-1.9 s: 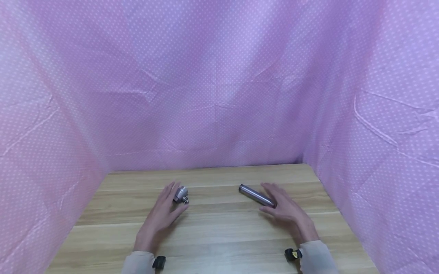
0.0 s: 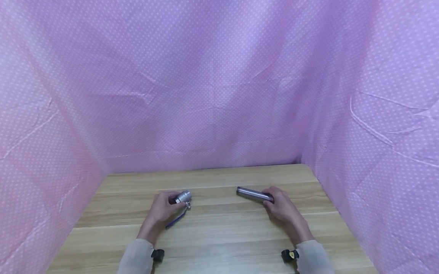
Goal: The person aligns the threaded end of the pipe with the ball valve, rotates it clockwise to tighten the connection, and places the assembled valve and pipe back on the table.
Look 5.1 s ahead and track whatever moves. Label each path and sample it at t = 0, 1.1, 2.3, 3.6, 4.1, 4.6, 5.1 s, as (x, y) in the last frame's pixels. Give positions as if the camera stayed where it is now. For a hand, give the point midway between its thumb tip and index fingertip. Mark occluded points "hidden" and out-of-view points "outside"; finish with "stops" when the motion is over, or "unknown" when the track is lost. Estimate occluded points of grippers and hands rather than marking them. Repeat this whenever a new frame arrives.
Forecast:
steel ball valve with blue handle: (183, 198) (198, 189) (205, 200) stops
threaded steel pipe: (255, 195) (251, 183) (250, 193) (247, 195) stops
left hand: (182, 202) (194, 193) (199, 203) stops
right hand: (263, 200) (265, 188) (269, 195) (267, 194) stops

